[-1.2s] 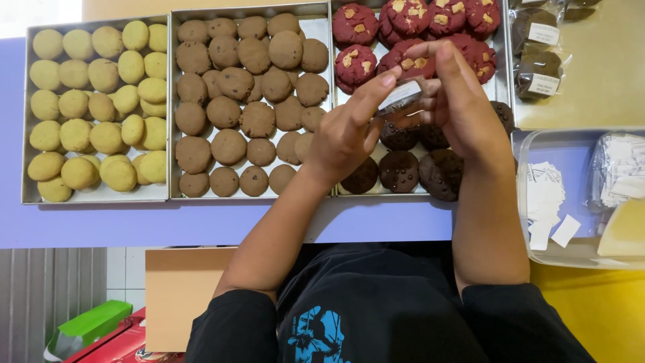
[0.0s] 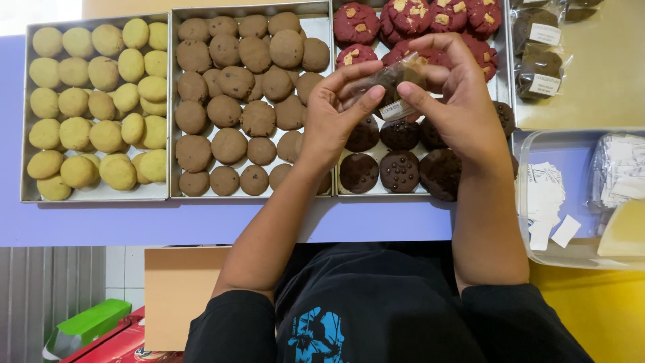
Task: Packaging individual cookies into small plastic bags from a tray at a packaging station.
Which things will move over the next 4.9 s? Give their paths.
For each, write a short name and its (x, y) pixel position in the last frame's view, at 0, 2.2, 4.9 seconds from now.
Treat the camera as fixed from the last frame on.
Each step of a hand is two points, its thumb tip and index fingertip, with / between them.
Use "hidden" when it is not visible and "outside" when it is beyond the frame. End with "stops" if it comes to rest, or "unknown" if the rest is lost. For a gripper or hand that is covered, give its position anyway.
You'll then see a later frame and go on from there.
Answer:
bagged chocolate cookie with white label: (395, 89) (601, 55) (573, 61)
left hand: (382, 92)/(379, 67) (380, 99)/(384, 95) (380, 98)/(388, 95)
right hand: (399, 86)/(413, 51) (643, 13)/(638, 16) unknown

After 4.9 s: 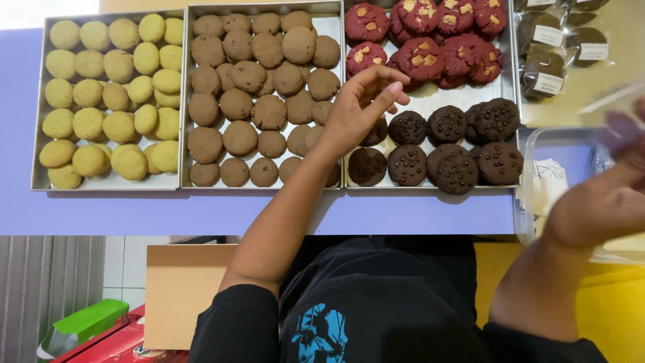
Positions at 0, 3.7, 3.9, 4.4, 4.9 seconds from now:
small clear plastic bag: hidden (371, 82) (377, 90) (379, 56) (391, 52)
left hand: (399, 86)/(406, 84) (382, 73)/(385, 73) (389, 85)/(392, 83) (377, 74)/(368, 82) (376, 66)/(375, 53)

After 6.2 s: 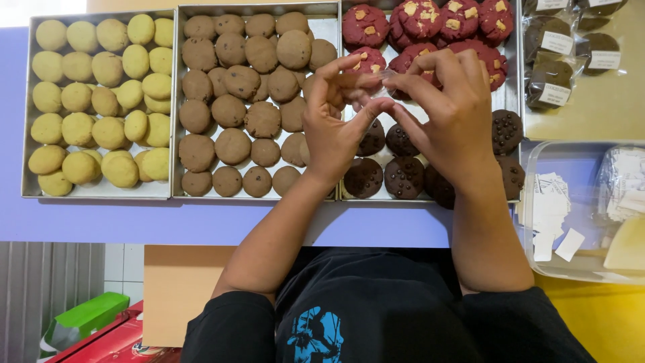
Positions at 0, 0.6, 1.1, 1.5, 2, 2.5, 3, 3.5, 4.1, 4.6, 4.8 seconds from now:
small clear plastic bag: (377, 85) (408, 66) (405, 71) (402, 70) (387, 79) (393, 83) (394, 81) (402, 85) (403, 90) (409, 98) (410, 99)
dark chocolate chip cookie: (505, 130) (505, 130) (505, 130) (505, 130) (505, 130) (480, 131) (458, 133) (458, 103) (419, 97) (413, 107) (412, 107)
left hand: (390, 101)/(357, 61) (379, 90)/(393, 83) (371, 87)/(388, 69) (377, 90)/(383, 71) (366, 85)/(371, 77) (370, 90)/(375, 76) (369, 89)/(374, 76) (375, 93)/(380, 80) (380, 98)/(387, 83) (385, 98)/(394, 86) (388, 102)/(396, 88)
right hand: (381, 96)/(391, 79) (400, 87)/(409, 87) (406, 101)/(395, 106) (407, 111)/(389, 111) (474, 106)/(470, 88) (454, 134)/(449, 114) (458, 132)/(450, 120) (478, 92)/(490, 67) (431, 79)/(456, 52) (426, 87)/(449, 59) (423, 87)/(444, 59)

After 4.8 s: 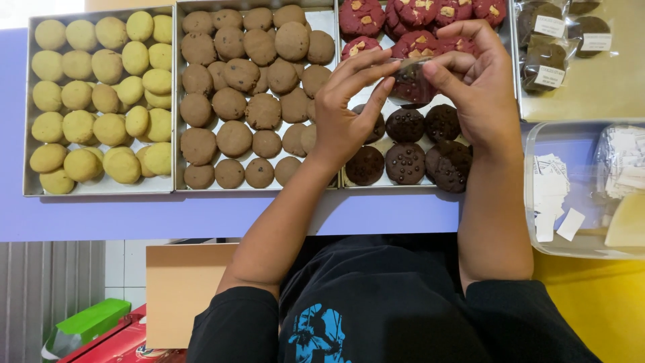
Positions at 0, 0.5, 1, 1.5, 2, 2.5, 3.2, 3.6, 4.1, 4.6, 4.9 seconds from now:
small clear plastic bag: (411, 77) (412, 79) (396, 76) (396, 78) (401, 87) (394, 76) (397, 77) (409, 60) (413, 67) (405, 69) (407, 66)
dark chocolate chip cookie: (414, 82) (415, 88) (411, 81) (403, 81) (391, 91) (378, 78) (387, 85) (407, 66) (418, 69) (409, 61) (413, 53)
left hand: (390, 80)/(397, 66) (395, 86)/(406, 70) (395, 86)/(358, 34) (391, 85)/(369, 41) (399, 97)/(382, 45) (396, 92)/(374, 41) (375, 104)/(368, 35) (28, 142)/outside (394, 72)/(397, 71) (372, 70)/(377, 74) (389, 81)/(389, 72)
right hand: (424, 65)/(443, 37) (433, 61)/(448, 39) (426, 68)/(443, 41) (426, 78)/(440, 46) (405, 89)/(430, 55) (477, 34)/(452, 37) (409, 77)/(416, 79) (430, 63)/(439, 63) (426, 64)/(436, 63) (425, 68)/(432, 63) (430, 64)/(432, 65)

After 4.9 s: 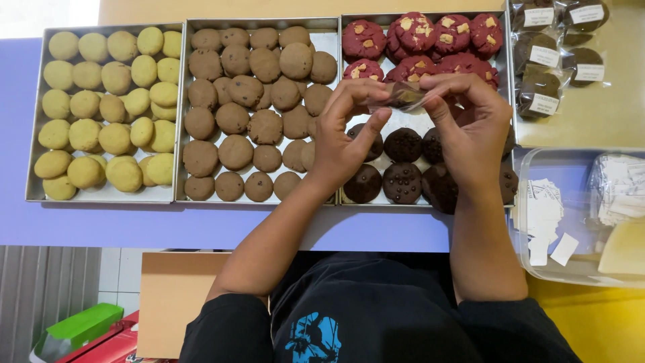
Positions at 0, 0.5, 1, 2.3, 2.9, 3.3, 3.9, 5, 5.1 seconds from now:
small clear plastic bag: (403, 96) (402, 87) (402, 89) (393, 100) (394, 96) (394, 92) (391, 91) (398, 100) (406, 112)
dark chocolate chip cookie: (403, 97) (402, 87) (402, 89) (394, 102) (393, 99) (393, 93) (390, 92) (396, 100) (404, 113)
left hand: (385, 109)/(386, 100) (373, 104)/(379, 102) (370, 101)/(370, 111) (392, 117)/(369, 73) (399, 120)/(389, 106) (385, 106)/(377, 110) (380, 104)/(360, 117) (383, 119)/(366, 89) (391, 121)/(391, 105)
right hand: (425, 95)/(427, 95) (426, 92)/(427, 96) (427, 95)/(429, 99) (419, 110)/(426, 121) (423, 99)/(429, 108) (421, 91)/(428, 109) (418, 95)/(428, 109) (449, 81)/(438, 78) (464, 79)/(437, 76)

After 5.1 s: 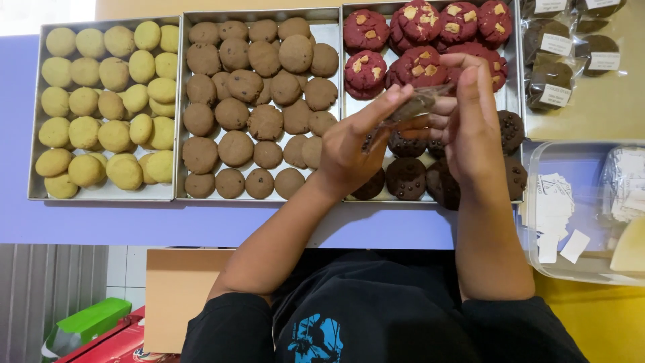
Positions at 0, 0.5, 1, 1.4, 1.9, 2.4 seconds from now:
left hand: (393, 116)/(392, 99) (371, 125)/(394, 94) (393, 107)/(378, 66) (399, 112)/(393, 84) stops
right hand: (470, 71)/(441, 67) (425, 90)/(452, 55) (409, 102)/(436, 65) (405, 100)/(433, 70) (407, 99)/(424, 77) (415, 92)/(429, 77)

